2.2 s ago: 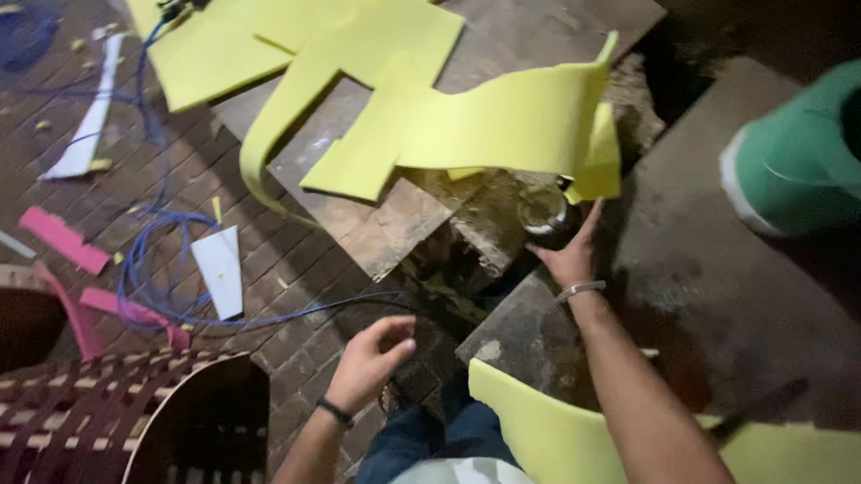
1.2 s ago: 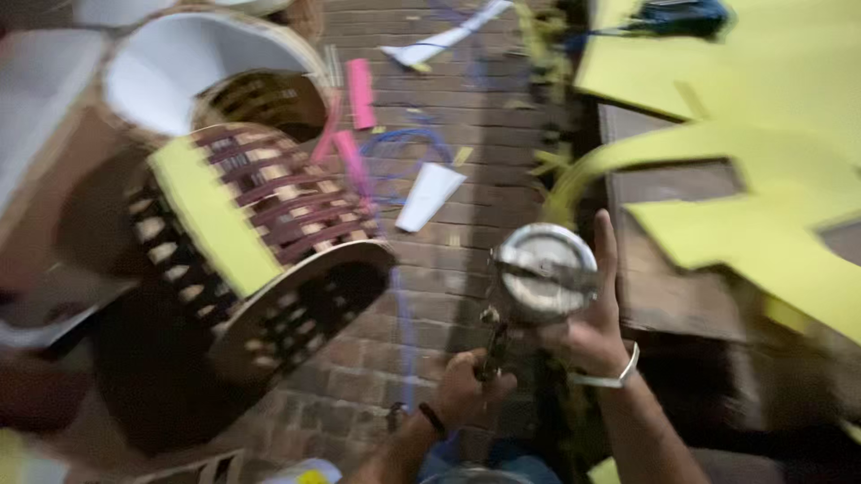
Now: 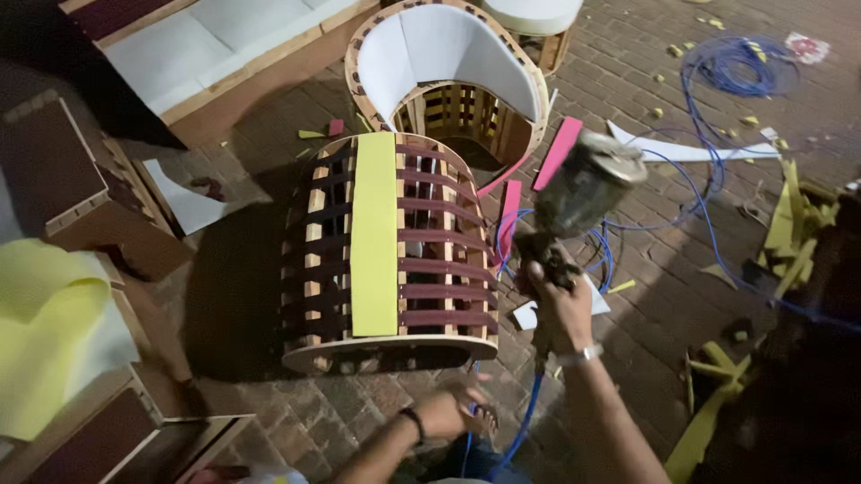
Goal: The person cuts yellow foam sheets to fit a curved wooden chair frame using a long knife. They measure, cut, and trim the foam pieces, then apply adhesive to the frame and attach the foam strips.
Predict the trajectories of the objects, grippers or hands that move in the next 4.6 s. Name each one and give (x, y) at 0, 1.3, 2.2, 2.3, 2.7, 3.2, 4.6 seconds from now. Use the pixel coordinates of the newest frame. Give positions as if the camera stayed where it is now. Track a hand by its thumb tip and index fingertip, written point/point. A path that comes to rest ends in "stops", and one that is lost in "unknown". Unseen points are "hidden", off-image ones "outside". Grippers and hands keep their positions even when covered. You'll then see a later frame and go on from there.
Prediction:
metal spray gun with cup: (579, 202) (505, 128) (503, 112) (505, 116) (500, 159) (501, 168) (524, 261)
blue air hose: (527, 414) (499, 327) (489, 315) (492, 318) (511, 353) (499, 360) (513, 460)
left hand: (494, 427)/(501, 406) (390, 264)/(393, 263) (384, 276)/(387, 276) (385, 278)/(387, 278) (383, 276)/(386, 276) (387, 283)/(390, 282) (379, 365)/(381, 359)
right hand: (536, 269)/(537, 253) (480, 171)/(485, 161) (474, 160)/(480, 160) (478, 165)/(483, 169) (480, 207)/(484, 204) (472, 216)/(484, 201) (504, 323)/(506, 312)

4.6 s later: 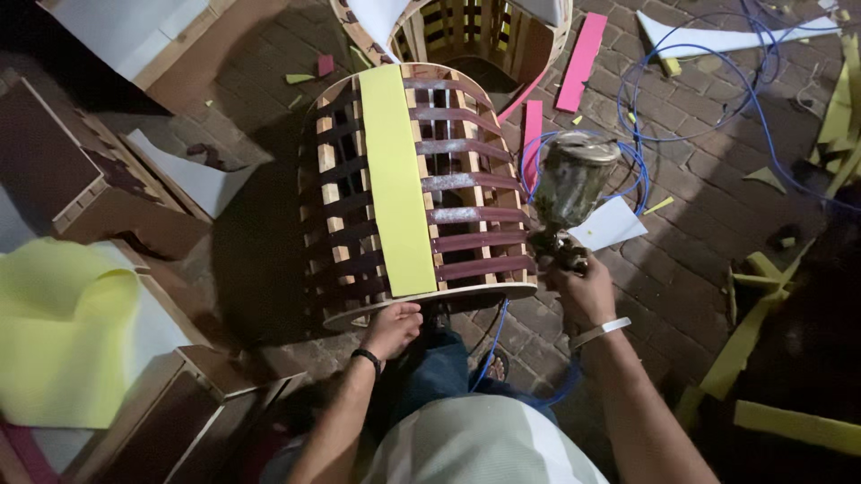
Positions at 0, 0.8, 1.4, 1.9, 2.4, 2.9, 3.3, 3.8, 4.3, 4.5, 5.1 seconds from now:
metal spray gun with cup: (570, 196) (553, 254) (609, 291) (636, 258) (598, 205) (473, 187) (358, 179) (348, 179) (337, 151) (333, 146) (311, 113)
blue air hose: (562, 390) (557, 451) (534, 480) (478, 375) (497, 364) (485, 376) (327, 384) (307, 372) (297, 344) (277, 328) (247, 298)
left hand: (421, 316)/(421, 310) (409, 346)/(411, 337) (394, 345)/(397, 337) (430, 329)/(430, 321) (432, 331)/(429, 322) (368, 314)/(369, 302) (269, 306)/(280, 300) (249, 289)/(260, 283) (233, 262)/(246, 259) (225, 238)/(238, 234) (224, 223)/(236, 221)
right hand: (553, 266)/(553, 254) (540, 326)/(544, 307) (563, 344)/(564, 340) (593, 321)/(591, 318) (569, 278)/(564, 273) (456, 264)/(458, 250) (334, 247)/(354, 223) (320, 244)/(345, 217) (310, 219)/(337, 190) (301, 217)/(327, 188) (281, 186)/(306, 157)

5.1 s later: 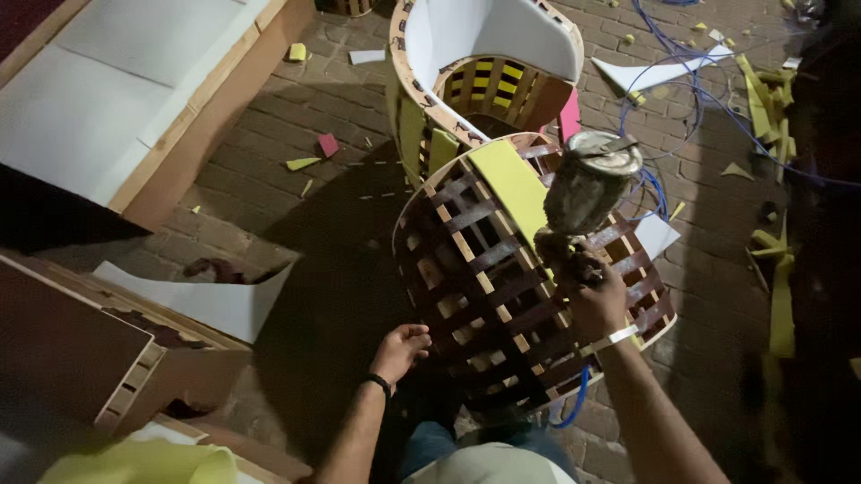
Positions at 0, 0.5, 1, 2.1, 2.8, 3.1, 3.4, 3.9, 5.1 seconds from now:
metal spray gun with cup: (585, 200) (590, 226) (639, 311) (649, 368) (650, 357) (665, 378) (660, 412) (670, 440) outside
blue air hose: (577, 406) (585, 429) outside outside outside outside outside outside outside
left hand: (426, 337)/(426, 331) (425, 329)/(425, 324) (447, 351)/(448, 344) (475, 383)/(473, 374) (477, 388)/(474, 377) (479, 389)/(476, 379) (486, 397)/(483, 386) (487, 410)/(484, 397) (659, 393)/(653, 387)
right hand: (559, 277)/(576, 243) (563, 298)/(577, 275) (594, 372)/(615, 345) (623, 434)/(643, 406) (617, 429)/(634, 397) (639, 451)/(656, 418) (634, 478)/(650, 449) outside/(670, 481) outside

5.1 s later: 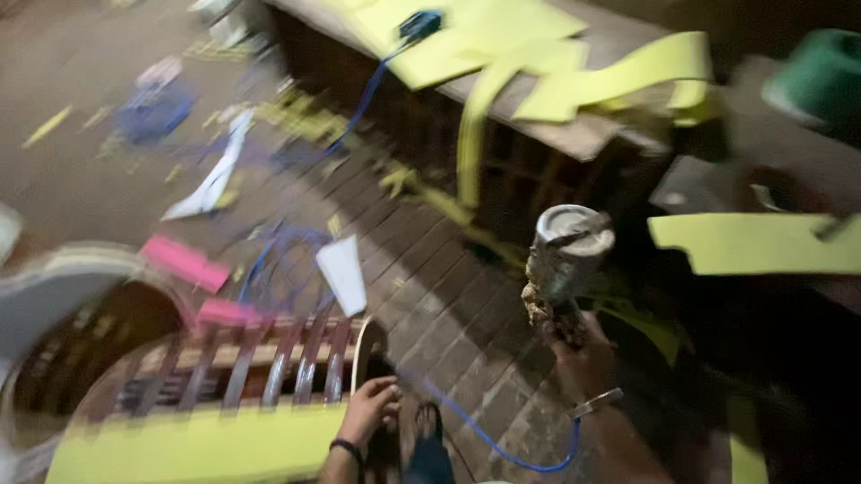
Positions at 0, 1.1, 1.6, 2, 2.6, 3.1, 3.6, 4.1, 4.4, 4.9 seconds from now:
metal spray gun with cup: (565, 266) (672, 112) (660, 99) stops
long knife: (837, 226) (837, 226) (837, 226) (837, 226) (837, 226) (835, 186) (721, 169) (685, 181) (674, 234) (682, 238)
long yellow foam strip: (760, 245) (760, 245) (760, 245) (760, 245) (760, 245) (859, 227) (828, 229) (818, 236) (820, 229) (831, 218)
blue air hose: (518, 461) (576, 178) (609, 147) stops
left hand: (392, 388)/(394, 381) (485, 183)/(480, 189) (510, 165)/(506, 169) (552, 176)/(553, 180) (624, 221)/(618, 223) (628, 195)/(622, 200) (630, 187)/(622, 190) (638, 200)/(629, 204) (630, 201)/(620, 205) (632, 191)/(623, 195)
right hand: (546, 328)/(561, 313) (639, 129)/(647, 143) (636, 137)/(670, 128) (739, 88)/(775, 67) (801, 188)/(807, 193) (786, 216)/(787, 219) (703, 223)/(701, 219) (680, 223)/(681, 216) (677, 283)/(678, 276) (698, 303)/(701, 290)

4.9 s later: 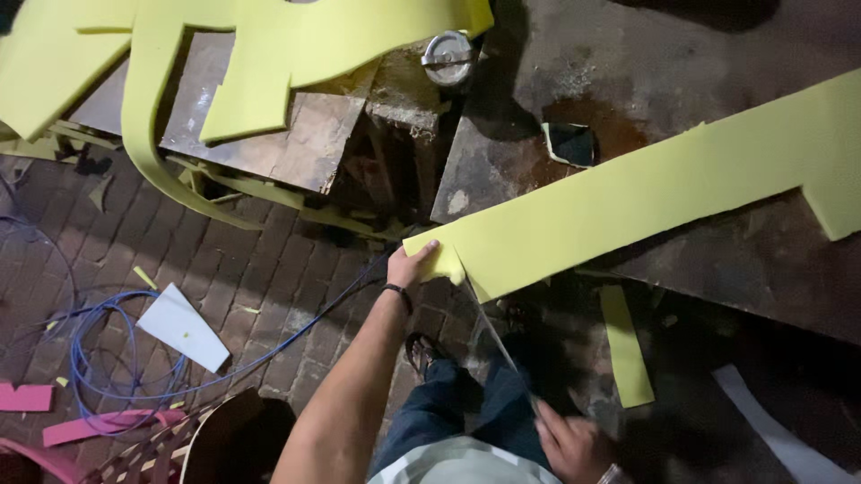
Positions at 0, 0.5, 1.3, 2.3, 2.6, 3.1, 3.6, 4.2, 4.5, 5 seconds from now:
long knife: (495, 336) (507, 185) (506, 180) hidden hidden hidden hidden hidden hidden hidden
long yellow foam strip: (659, 181) (675, 199) (678, 235) outside outside outside outside outside outside outside
small yellow foam offcut: hidden (426, 269) (393, 349) (394, 399) (394, 399) hidden hidden hidden hidden hidden
left hand: (431, 244)/(429, 242) (420, 258)/(412, 254) (451, 315)/(443, 305) outside outside outside outside outside outside outside
right hand: (538, 425)/(537, 399) (493, 246)/(500, 244) (544, 257)/(535, 218) (283, 480)/(253, 477) outside outside outside outside outside outside

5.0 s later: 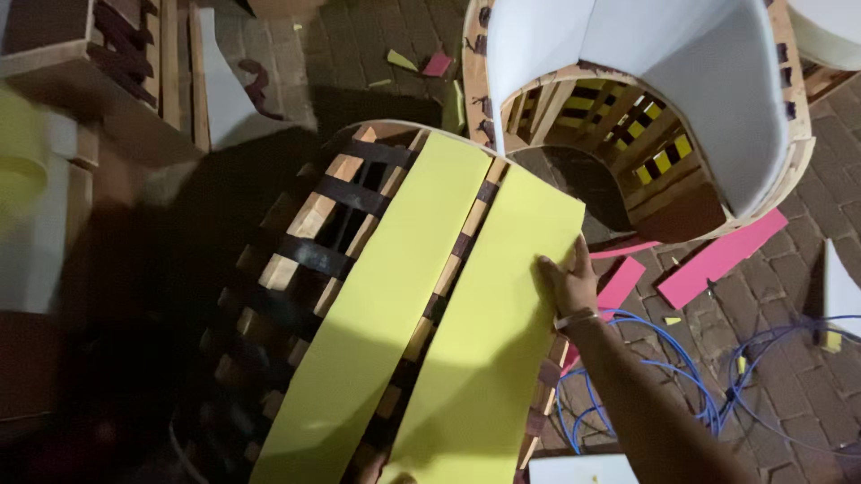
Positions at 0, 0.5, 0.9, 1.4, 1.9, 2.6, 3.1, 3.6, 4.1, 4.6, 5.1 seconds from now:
long yellow foam strip: (487, 329) (494, 327) (501, 338) (497, 333) (488, 379) (503, 349) (513, 331) (513, 333) (504, 340) (499, 324) (488, 297)
left hand: (418, 458)/(403, 428) (437, 478)/(416, 437) outside outside outside (436, 440)/(424, 435) (433, 453)/(428, 456) (435, 440)/(431, 425) outside/(416, 477) (489, 437)/(473, 380) (494, 333)/(481, 285)
right hand: (540, 259)/(570, 230) (489, 253)/(507, 213) (493, 240)/(504, 203) (451, 369)/(464, 321) (453, 380)/(465, 327) (460, 427)/(470, 382) (455, 435)/(464, 385) (443, 443)/(460, 389) (439, 447)/(459, 391) (430, 448)/(439, 398) (533, 344)/(532, 331)

